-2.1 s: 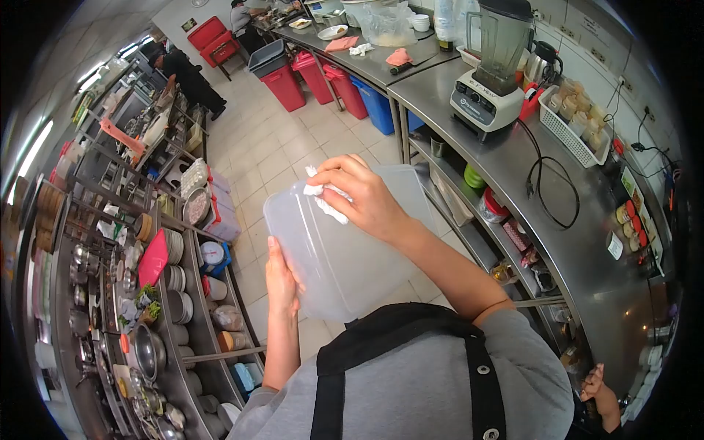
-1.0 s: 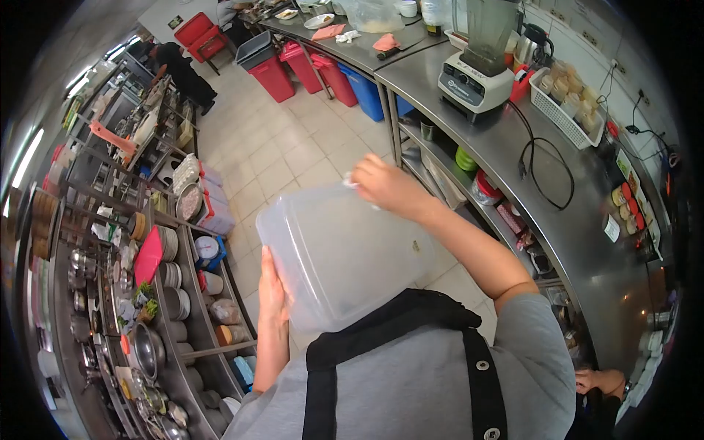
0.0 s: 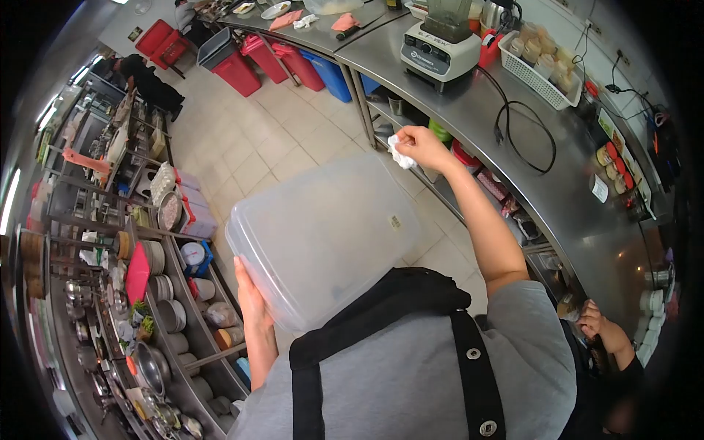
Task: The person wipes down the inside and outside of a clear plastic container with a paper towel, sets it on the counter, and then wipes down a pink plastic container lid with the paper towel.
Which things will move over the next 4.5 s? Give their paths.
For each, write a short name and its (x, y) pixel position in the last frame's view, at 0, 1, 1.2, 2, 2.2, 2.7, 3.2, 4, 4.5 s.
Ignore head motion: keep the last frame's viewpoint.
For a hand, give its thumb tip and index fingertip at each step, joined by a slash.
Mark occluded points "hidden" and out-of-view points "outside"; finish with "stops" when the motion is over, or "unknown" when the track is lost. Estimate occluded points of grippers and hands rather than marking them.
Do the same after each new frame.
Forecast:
clear plastic container: (323, 236) (320, 236) (320, 235) (310, 246) (311, 246) (323, 258) (310, 264) stops
crumpled white paper towel: (400, 153) (426, 236) (422, 234) (351, 278) (316, 295) (384, 224) (350, 255) hidden hidden
left hand: (236, 259)/(262, 247) (236, 261)/(261, 248) (238, 262)/(264, 250) (239, 262)/(260, 249) (241, 270)/(261, 256) (262, 299)/(273, 290) (253, 290)/(262, 283) (250, 292)/(268, 278) (251, 290)/(270, 276)
right hand: (396, 147)/(399, 148) (422, 232)/(427, 228) (420, 232)/(419, 223) (348, 283)/(347, 276) (310, 299)/(306, 291) (382, 217)/(380, 212) (353, 254)/(348, 251) (350, 264)/(344, 262) (361, 250)/(357, 251)

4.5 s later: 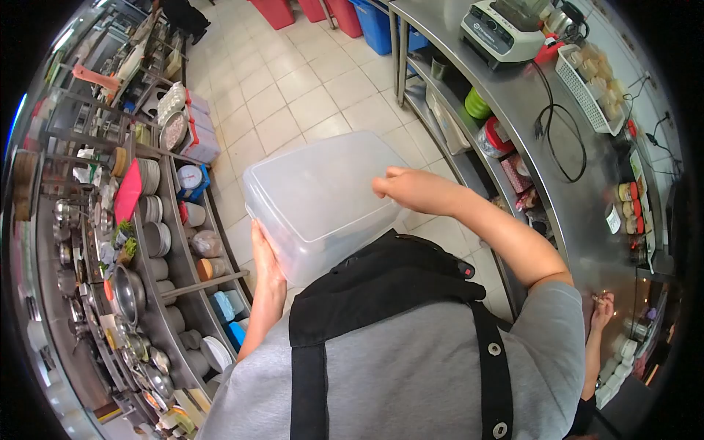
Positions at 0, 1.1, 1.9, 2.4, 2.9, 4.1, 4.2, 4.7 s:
clear plastic container: (327, 202) (343, 186) (347, 179) (333, 174) (304, 152) (266, 214) (280, 222) (301, 222)
crumpled white paper towel: hidden (294, 158) (290, 166) (288, 171) (279, 162) (386, 197) (391, 167) (374, 144)
left hand: (253, 219)/(276, 207) (252, 186)/(282, 175) (260, 176)/(292, 169) (245, 171)/(282, 185) (251, 151)/(291, 174) (256, 106)/(288, 114) (275, 117)/(307, 127) (316, 112)/(344, 128)
right hand: (391, 197)/(385, 197) (288, 152)/(280, 141) (328, 200)/(318, 200) (314, 166)/(290, 160) (302, 188)/(288, 174) (366, 180)/(371, 182) (380, 167)/(390, 160) (377, 168)/(362, 166)

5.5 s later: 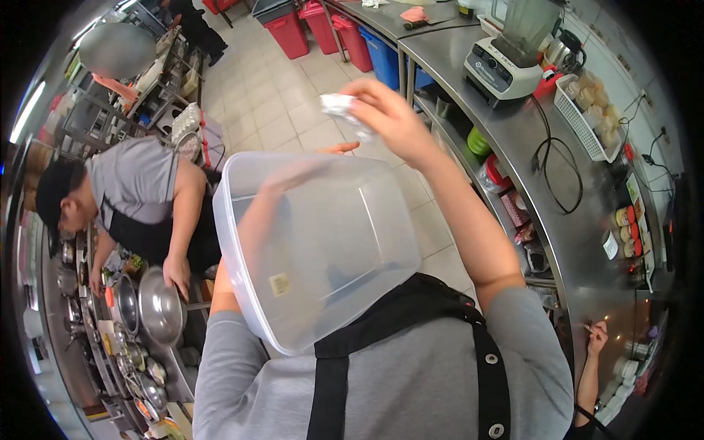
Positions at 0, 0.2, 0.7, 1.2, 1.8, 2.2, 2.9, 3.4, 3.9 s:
clear plastic container: (315, 244) (314, 246) (300, 241) (314, 222) (339, 220) (324, 227) (266, 199) (228, 182) (212, 151)
crumpled white paper towel: (344, 112) (284, 140) (223, 140) (278, 144) (324, 150) (313, 165) (318, 125) (214, 176) (191, 175)
left hand: (345, 155)/(359, 151) (318, 144)/(341, 139) (329, 151)/(343, 141) (317, 149)/(338, 150) (251, 193)/(260, 159) (241, 222)/(248, 184) (210, 207)/(214, 197) (187, 183)/(196, 178) (176, 163)/(182, 160)
right hand: (351, 107)/(340, 103) (286, 136)/(279, 134) (234, 137)/(222, 139) (345, 150)/(334, 158) (326, 150)/(329, 155) (317, 166)/(314, 170) (324, 129)/(326, 126) (221, 179)/(221, 177) (193, 184)/(184, 180)

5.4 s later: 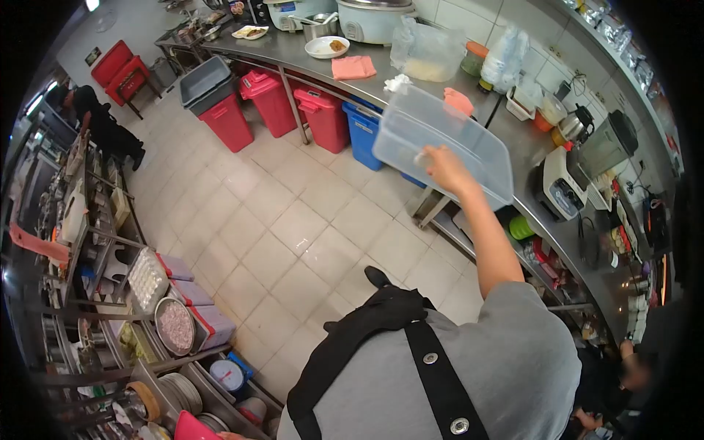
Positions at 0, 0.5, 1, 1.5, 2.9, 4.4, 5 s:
clear plastic container: (445, 143) (485, 132) stops
pink plastic lid: (195, 427) (227, 395) (277, 307) (299, 257) (404, 151) (454, 328) (414, 315)
crumpled white paper towel: (397, 84) (397, 84) (389, 84) (366, 112) (332, 148) (386, 212) (423, 203)
left hand: (232, 411)/(230, 404) (269, 376)/(264, 370) (278, 351)/(270, 344) (282, 292)/(268, 294) (313, 217)/(321, 191) outside/(395, 417) outside/(368, 422)
right hand: (433, 170)/(424, 154) (469, 142)/(468, 127) (393, 82)/(387, 72) (368, 113)/(369, 111) (346, 156)/(330, 129) (398, 206)/(382, 187) (438, 203)/(429, 184)

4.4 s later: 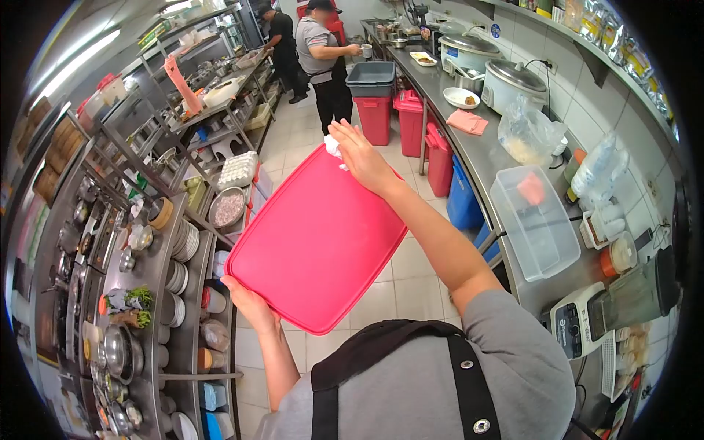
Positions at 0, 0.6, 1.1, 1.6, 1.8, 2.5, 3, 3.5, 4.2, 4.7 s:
pink plastic lid: (316, 239) (306, 213) (337, 196) (308, 191) (318, 195) (264, 196) (301, 202) (292, 214) (319, 210) (333, 220)
crumpled white paper towel: (334, 148) (381, 179) (372, 133) (346, 179) (347, 169) (294, 252) (388, 201) (342, 190) (294, 203) (272, 200)
left hand: (220, 279)/(242, 258) (216, 266)/(232, 245) (245, 240)/(263, 221) (226, 237)/(244, 220) (236, 237)/(254, 218) (202, 252)/(217, 233) (243, 262)/(258, 252) (251, 258)/(268, 241) (295, 263)/(292, 242) (310, 268)/(310, 249)
right hand: (342, 149)/(332, 128) (389, 186)/(380, 160) (379, 134)/(374, 123) (357, 191)/(341, 175) (353, 188)/(343, 168) (302, 277)/(286, 253) (370, 163)/(362, 166) (351, 200)/(344, 190) (304, 223)/(284, 211) (287, 222)/(262, 208)

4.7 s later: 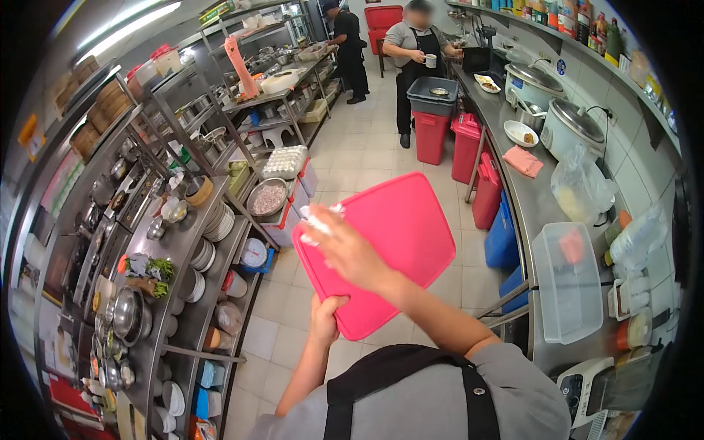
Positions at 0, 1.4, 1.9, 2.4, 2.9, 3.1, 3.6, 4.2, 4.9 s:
pink plastic lid: (376, 253) (363, 260) (369, 242) (370, 265) (359, 281) (342, 276) (311, 232) (332, 245) (321, 291)
crumpled white paper towel: (317, 222) (356, 328) (326, 276) (320, 236) (395, 202) (406, 224) (319, 321) (352, 180) (355, 195)
left hand: (343, 297)/(346, 278) (296, 304)/(319, 288) (329, 310)/(328, 285) (340, 333)/(341, 310) (334, 347)/(334, 325) (322, 346)/(321, 322) (264, 294)/(287, 274) (270, 309)/(299, 283) (250, 329)/(268, 304)
right hand: (329, 248)/(305, 230) (371, 344)/(347, 342) (343, 300)/(313, 288) (335, 257)/(310, 233) (403, 205)/(393, 187) (411, 230)/(402, 212) (330, 321)/(309, 305) (352, 201)/(339, 177) (360, 197)/(354, 179)

